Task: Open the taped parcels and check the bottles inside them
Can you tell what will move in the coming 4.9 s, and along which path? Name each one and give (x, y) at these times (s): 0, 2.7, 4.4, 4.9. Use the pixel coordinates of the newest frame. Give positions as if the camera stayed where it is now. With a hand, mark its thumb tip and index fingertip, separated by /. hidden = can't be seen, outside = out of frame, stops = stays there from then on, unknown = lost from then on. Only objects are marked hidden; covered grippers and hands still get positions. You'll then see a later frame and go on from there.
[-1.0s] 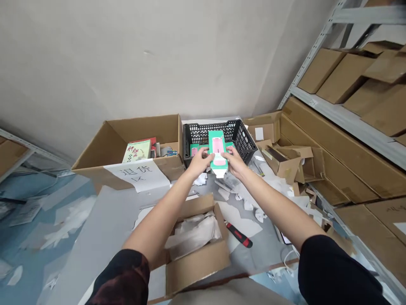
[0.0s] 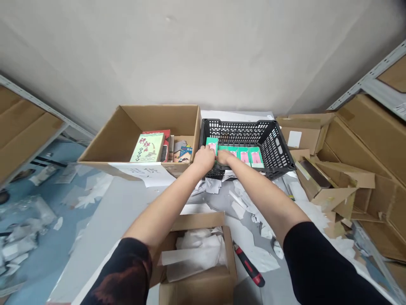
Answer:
left hand: (217, 157)/(215, 154) outside outside outside
right hand: (209, 149)/(212, 146) outside outside/(73, 283) (109, 294)/(143, 260)

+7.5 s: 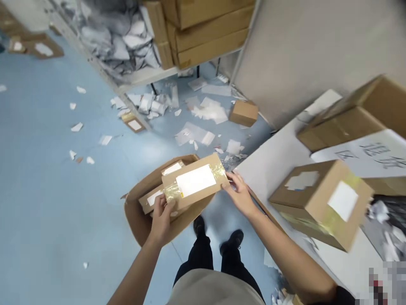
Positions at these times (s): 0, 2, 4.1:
taped cardboard parcel with white labels: (194, 180) outside outside
left hand: (173, 200)/(171, 195) outside/(383, 223) outside/(384, 225)
right hand: (224, 185)/(223, 174) outside unknown

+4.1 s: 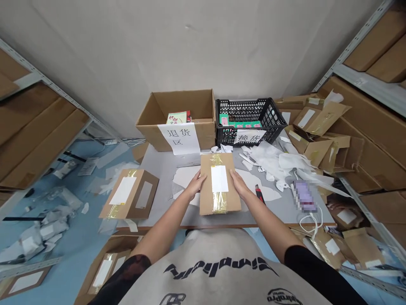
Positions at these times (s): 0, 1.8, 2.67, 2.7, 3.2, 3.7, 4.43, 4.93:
taped cardboard parcel with white labels: (219, 182) (214, 181) (218, 179) (218, 180) (219, 183) (219, 184) (214, 184) (215, 173)
left hand: (205, 175)/(203, 170) (203, 183)/(202, 179) (196, 180)/(201, 177) (196, 183)/(201, 176) (207, 186)/(205, 179) unknown

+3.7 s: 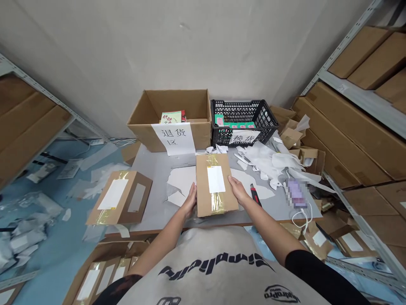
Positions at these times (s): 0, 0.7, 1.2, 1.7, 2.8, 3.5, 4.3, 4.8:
taped cardboard parcel with white labels: (216, 183) (210, 183) (211, 173) (213, 173) (215, 183) (216, 183) (209, 182) (214, 180)
right hand: (230, 177)/(225, 177) (226, 178)/(221, 178) (237, 170)/(234, 173) (235, 170)/(228, 172) (240, 171)/(236, 176) unknown

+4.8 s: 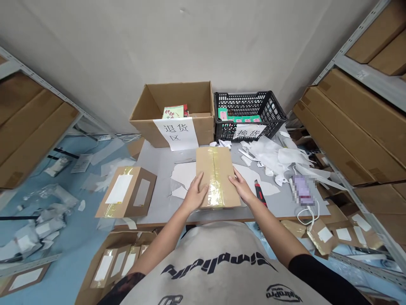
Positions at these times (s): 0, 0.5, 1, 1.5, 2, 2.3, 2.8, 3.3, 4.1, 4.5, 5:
red and black utility knife: (260, 193) (260, 193) (256, 196) (260, 206) (260, 206) (260, 206) (264, 192) (276, 178) (272, 177) (276, 178) (277, 180)
left hand: (208, 186)/(202, 173) (209, 181)/(204, 170) (207, 189)/(211, 179) (203, 154)/(197, 147) (189, 185)/(186, 182) (190, 185)/(183, 182) (234, 195)/(238, 166) stops
right hand: (230, 178)/(231, 167) (233, 168)/(230, 167) (253, 203)/(259, 197) unknown

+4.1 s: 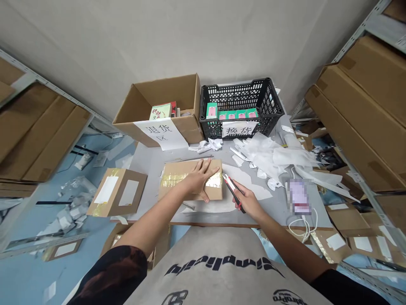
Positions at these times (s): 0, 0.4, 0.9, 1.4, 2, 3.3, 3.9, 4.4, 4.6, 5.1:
left hand: (207, 203)/(217, 168) (208, 203)/(218, 168) (208, 202)/(219, 169) (207, 202)/(220, 168) (207, 202)/(219, 167) (207, 203)/(220, 168) (207, 203)/(219, 167) (207, 203)/(219, 167) (207, 202)/(219, 167) (208, 205)/(211, 178)
right hand: (234, 189)/(232, 180) (234, 189)/(233, 180) (236, 193)/(233, 184) (239, 192)/(236, 183) (235, 194)/(231, 185) (235, 188)/(232, 179) (233, 191)/(231, 181) (238, 191)/(236, 182) (234, 188)/(232, 179) (240, 192)/(241, 183)

